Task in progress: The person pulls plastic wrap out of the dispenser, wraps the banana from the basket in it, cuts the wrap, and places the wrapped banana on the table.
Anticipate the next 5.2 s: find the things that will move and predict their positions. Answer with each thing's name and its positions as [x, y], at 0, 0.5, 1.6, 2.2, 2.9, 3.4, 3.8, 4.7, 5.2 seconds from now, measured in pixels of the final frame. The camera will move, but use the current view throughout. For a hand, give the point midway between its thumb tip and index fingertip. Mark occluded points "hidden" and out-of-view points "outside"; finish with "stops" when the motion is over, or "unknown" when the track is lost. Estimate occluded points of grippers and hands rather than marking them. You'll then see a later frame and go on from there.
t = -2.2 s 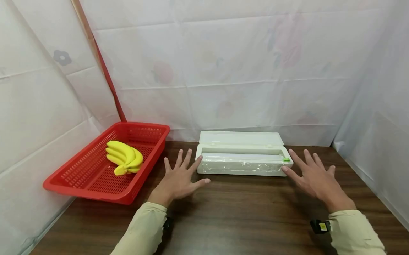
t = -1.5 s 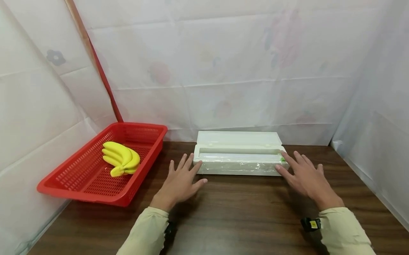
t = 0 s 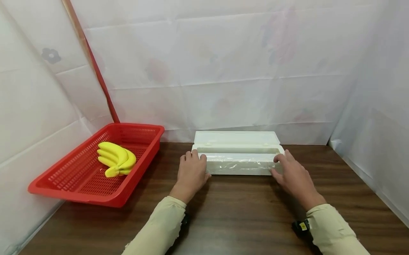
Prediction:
left hand: [200, 168] [201, 174] [197, 169] [197, 173] [197, 176] [196, 177] [195, 178] [197, 177] [190, 168]
right hand: [269, 166] [269, 165] [273, 168] [274, 170] [275, 172] [275, 176] [276, 178] [272, 173] [277, 164]

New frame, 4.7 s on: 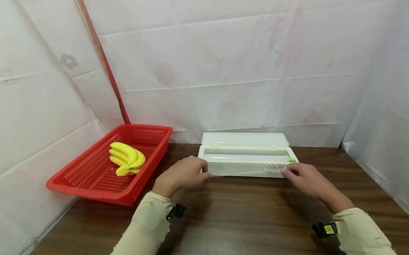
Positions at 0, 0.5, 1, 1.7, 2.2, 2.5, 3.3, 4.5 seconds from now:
clear plastic wrap: [246, 169] [247, 170] [247, 170] [246, 171] [246, 171] [246, 171] [247, 169] [249, 157]
left hand: [203, 177] [196, 168] [203, 168] [200, 167] [201, 166] [201, 166] [201, 159] [200, 150]
right hand: [279, 175] [284, 166] [280, 169] [283, 173] [284, 174] [285, 174] [284, 168] [289, 156]

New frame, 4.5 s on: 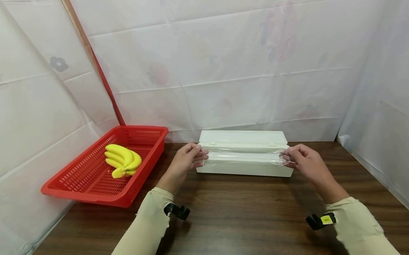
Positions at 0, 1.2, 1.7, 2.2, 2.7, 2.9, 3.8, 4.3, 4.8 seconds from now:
right hand: [284, 152] [285, 148] [286, 148] [286, 147] [288, 147] [288, 147] [290, 145] [291, 147] [292, 150]

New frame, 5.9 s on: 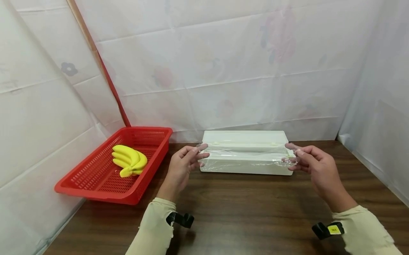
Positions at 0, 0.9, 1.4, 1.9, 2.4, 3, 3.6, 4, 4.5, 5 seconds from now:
clear plastic wrap: [247, 157] [246, 158] [245, 160] [245, 172] [242, 186] [242, 192] [242, 191] [243, 189] [244, 186] [244, 183]
left hand: [193, 151] [191, 151] [189, 154] [190, 165] [191, 183] [190, 193] [198, 170] [203, 165] [201, 162] [200, 161]
right hand: [292, 154] [294, 153] [291, 157] [289, 167] [283, 193] [285, 206] [278, 173] [277, 171] [281, 166] [282, 162]

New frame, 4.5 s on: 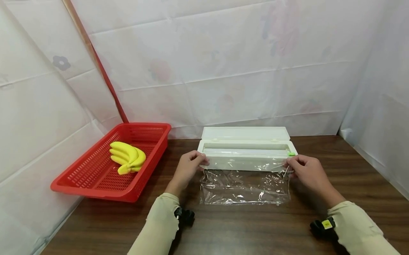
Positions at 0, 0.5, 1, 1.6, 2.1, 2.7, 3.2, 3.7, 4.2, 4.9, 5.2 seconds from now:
clear plastic wrap: [245, 183] [245, 180] [246, 179] [246, 176] [245, 172] [247, 169] [246, 166] [246, 165] [249, 163] [248, 161] [248, 159]
left hand: [201, 159] [200, 158] [201, 158] [200, 154] [198, 153] [198, 150] [197, 150] [197, 149] stops
right hand: [282, 163] [283, 159] [285, 157] [286, 153] [287, 151] [287, 149] [289, 148] [290, 149] [291, 147] stops

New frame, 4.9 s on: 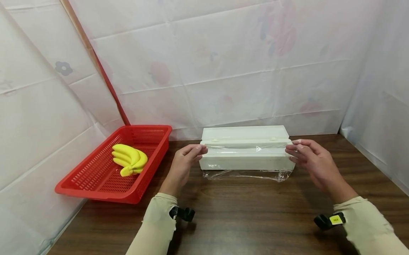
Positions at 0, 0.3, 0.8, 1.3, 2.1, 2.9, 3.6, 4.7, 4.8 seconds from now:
clear plastic wrap: [248, 161] [248, 159] [248, 158] [249, 160] [249, 170] [248, 188] stops
left hand: [198, 147] [197, 147] [197, 146] [197, 146] [196, 151] [202, 176] [202, 178] [204, 165] [204, 164]
right hand: [292, 145] [291, 144] [293, 143] [295, 143] [297, 150] [284, 177] [279, 180] [278, 166] [278, 164]

